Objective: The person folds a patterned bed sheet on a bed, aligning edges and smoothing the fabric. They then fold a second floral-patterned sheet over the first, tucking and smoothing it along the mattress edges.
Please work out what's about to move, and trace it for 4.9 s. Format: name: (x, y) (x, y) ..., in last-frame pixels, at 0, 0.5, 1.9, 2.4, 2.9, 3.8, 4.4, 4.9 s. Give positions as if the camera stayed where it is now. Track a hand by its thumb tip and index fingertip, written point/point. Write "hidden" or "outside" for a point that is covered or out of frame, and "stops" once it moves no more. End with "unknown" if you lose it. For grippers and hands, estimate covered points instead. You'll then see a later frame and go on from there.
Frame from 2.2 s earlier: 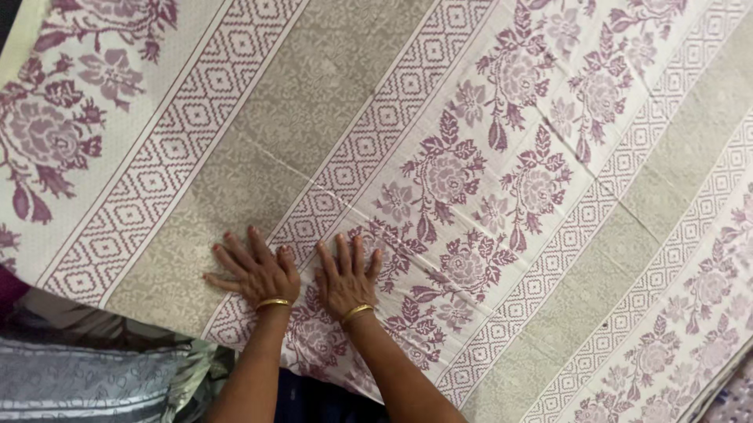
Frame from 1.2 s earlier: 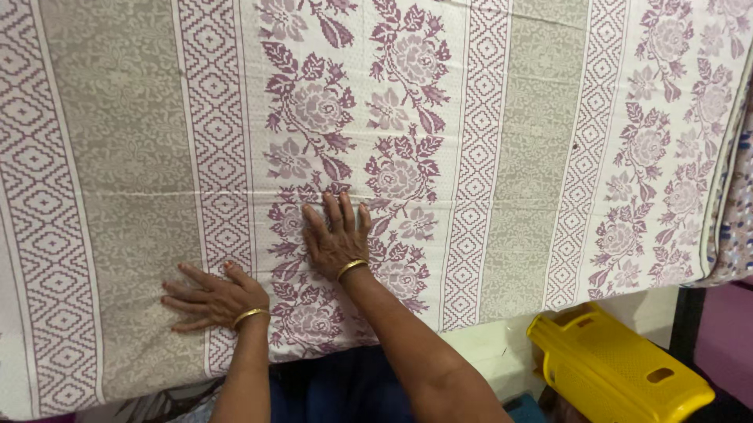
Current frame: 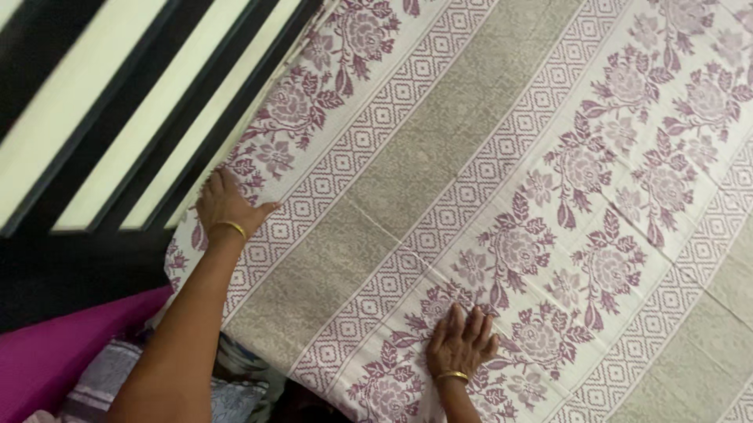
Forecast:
purple floral striped bed sheet: (494, 223) (478, 232) (482, 142) (477, 94) (458, 115) (409, 125) stops
left hand: (279, 209)/(218, 167) (265, 232)/(231, 169) (242, 222)/(229, 177) (242, 217)/(230, 181) (273, 229)/(236, 189) (354, 111)/(297, 54) (354, 83)/(319, 36) (350, 93)/(319, 34)
right hand: (441, 323)/(457, 306) (447, 323)/(463, 306) (460, 203)/(489, 194) (458, 200)/(489, 187) (456, 188)/(484, 172) (348, 37)/outside (348, 8)/outside outside

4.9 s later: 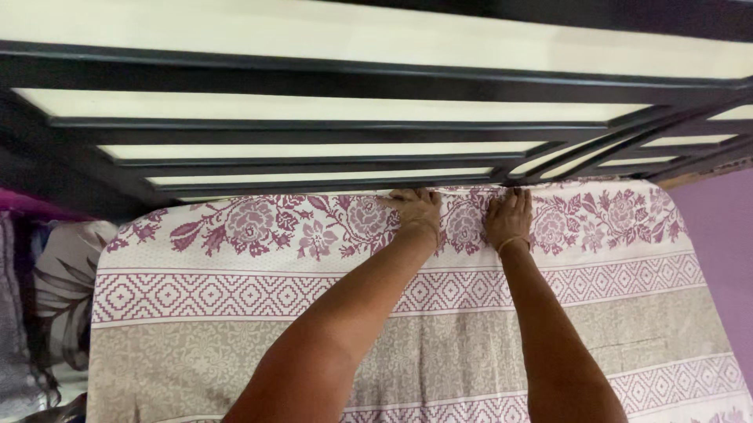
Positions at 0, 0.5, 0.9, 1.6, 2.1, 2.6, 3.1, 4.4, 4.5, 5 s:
purple floral striped bed sheet: (429, 308) (426, 306) (423, 307) (423, 317) (415, 319) (390, 326) (388, 314) (380, 311) (383, 306) (378, 314)
left hand: (412, 244)/(434, 189) (433, 250)/(430, 189) (399, 252)/(388, 195) (397, 246)/(392, 187) (317, 256)/(306, 190) (296, 252)/(283, 194) (260, 267)/(243, 194) (226, 270)/(192, 207) (226, 269)/(195, 203) (265, 273)/(264, 205)
right hand: (493, 199)/(513, 184) (509, 212)/(511, 184) (498, 202)/(506, 190) (421, 219)/(435, 188) (428, 213)/(440, 180) (352, 230)/(373, 187) (362, 228)/(380, 189) stops

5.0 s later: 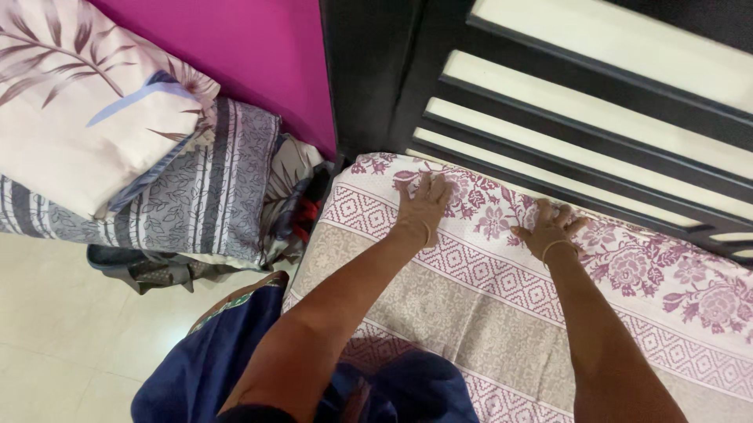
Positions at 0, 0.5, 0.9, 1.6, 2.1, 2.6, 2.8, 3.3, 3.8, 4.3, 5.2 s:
purple floral striped bed sheet: (506, 308) (520, 318) (536, 331) (534, 327) (528, 324) (535, 320) (534, 319) (534, 321) (518, 315) (496, 303) (548, 330)
left hand: (425, 235)/(449, 181) (438, 236)/(449, 177) (434, 239)/(449, 174) (432, 236)/(444, 175) (431, 239)/(441, 172) (430, 238)/(441, 174) (430, 235)/(442, 174) (433, 231)/(447, 174) (437, 224)/(448, 176) (412, 262)/(403, 200) (379, 309)/(379, 238)
right hand: (510, 229)/(538, 199) (508, 227)/(539, 198) (579, 233)/(610, 224) (639, 248)/(678, 245) (628, 238)/(641, 234) (639, 241)/(674, 236) (643, 237)/(678, 242) (619, 235)/(622, 236) (503, 225)/(534, 202) (495, 216)/(522, 192) (449, 285)/(471, 252)

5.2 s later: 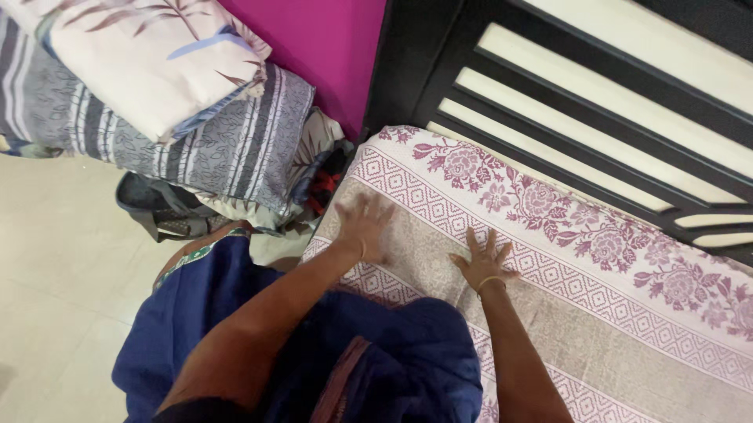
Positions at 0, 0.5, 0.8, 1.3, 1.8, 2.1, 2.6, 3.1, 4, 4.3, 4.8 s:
purple floral striped bed sheet: (535, 294) (530, 284) (530, 266) (515, 257) (499, 256) (500, 258) (501, 258) (495, 261) (524, 284) (525, 281) (485, 246)
left hand: (388, 265)/(393, 203) (352, 283)/(347, 250) (390, 206)/(376, 157) (397, 146)/(377, 141) (394, 143)/(387, 137) (400, 151)/(410, 138) (425, 160)/(427, 135) (447, 188)/(450, 148) (433, 201)/(450, 144) (457, 203)/(450, 144) (443, 184)/(434, 143)
right hand: (449, 256)/(470, 229) (454, 243)/(475, 215) (447, 235)/(477, 202) (449, 228)/(477, 198) (446, 188)/(472, 157) (447, 188)/(465, 159) (446, 185)/(464, 156) (449, 184)/(461, 157) (493, 203)/(524, 182) (493, 201)/(522, 182) (499, 201)/(528, 183)

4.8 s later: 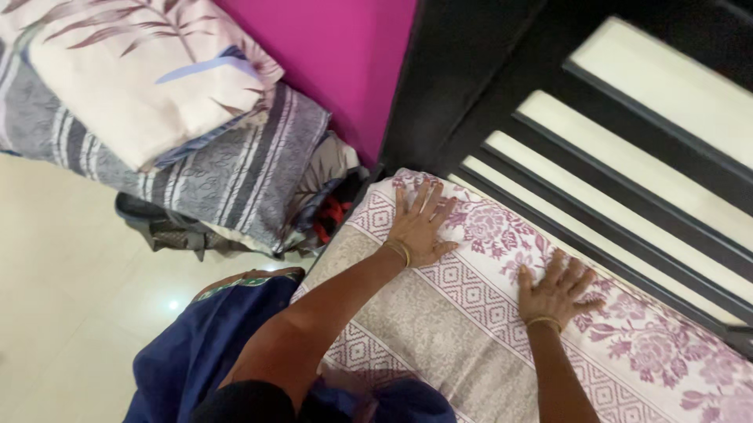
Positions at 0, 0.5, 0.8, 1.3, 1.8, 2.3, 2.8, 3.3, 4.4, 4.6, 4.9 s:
purple floral striped bed sheet: (500, 323) (487, 318) (514, 338) (559, 402) (535, 367) outside outside outside (551, 382) stops
left hand: (459, 245)/(456, 195) (439, 246)/(433, 197) (435, 248)/(432, 197) (389, 263)/(373, 215) (376, 218)/(355, 210) (397, 295)/(397, 245) (397, 305)/(405, 252) (419, 302)/(427, 251) (524, 304)/(555, 249) (527, 301)/(558, 250) (528, 308)/(561, 251)
right hand: (524, 268)/(562, 251) (530, 267)/(568, 252) (531, 271)/(571, 254) (474, 336)/(503, 319) (481, 325)/(510, 307) (477, 322)/(505, 304) (503, 345)/(531, 327) (558, 390)/(593, 389) (681, 327)/(684, 324) (682, 325)/(684, 322) (672, 326)/(681, 323)

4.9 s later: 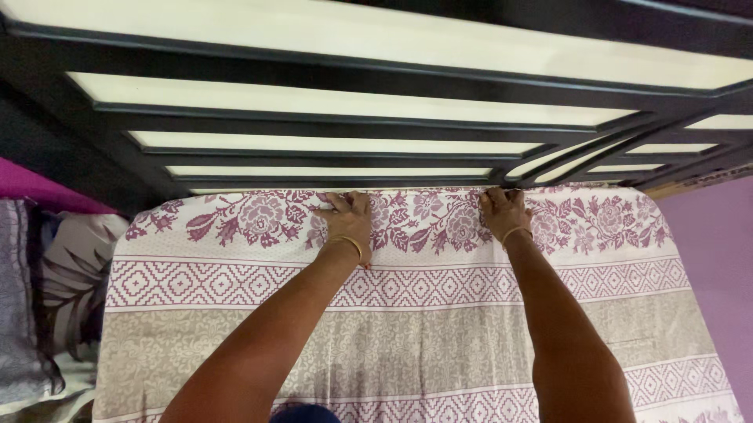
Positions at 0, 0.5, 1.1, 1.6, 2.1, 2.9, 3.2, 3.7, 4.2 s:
purple floral striped bed sheet: (424, 305) (422, 305) (423, 304) (418, 304) (419, 306) (404, 307) (408, 302) (382, 306) (377, 309)
left hand: (363, 263)/(359, 196) (363, 263)/(360, 199) (365, 266)/(360, 199) (389, 262)/(387, 200) (387, 249)/(390, 198) (323, 246)/(304, 195) (322, 249)/(311, 193) (322, 250)/(313, 194) (246, 245)/(224, 203)
right hand: (482, 198)/(490, 191) (485, 207)/(528, 191) (488, 187)/(515, 184) (489, 191)/(518, 190) (444, 201)/(473, 193) (440, 181)/(473, 175) (445, 187)/(470, 187) (364, 241)/(386, 216) (364, 240)/(387, 216)

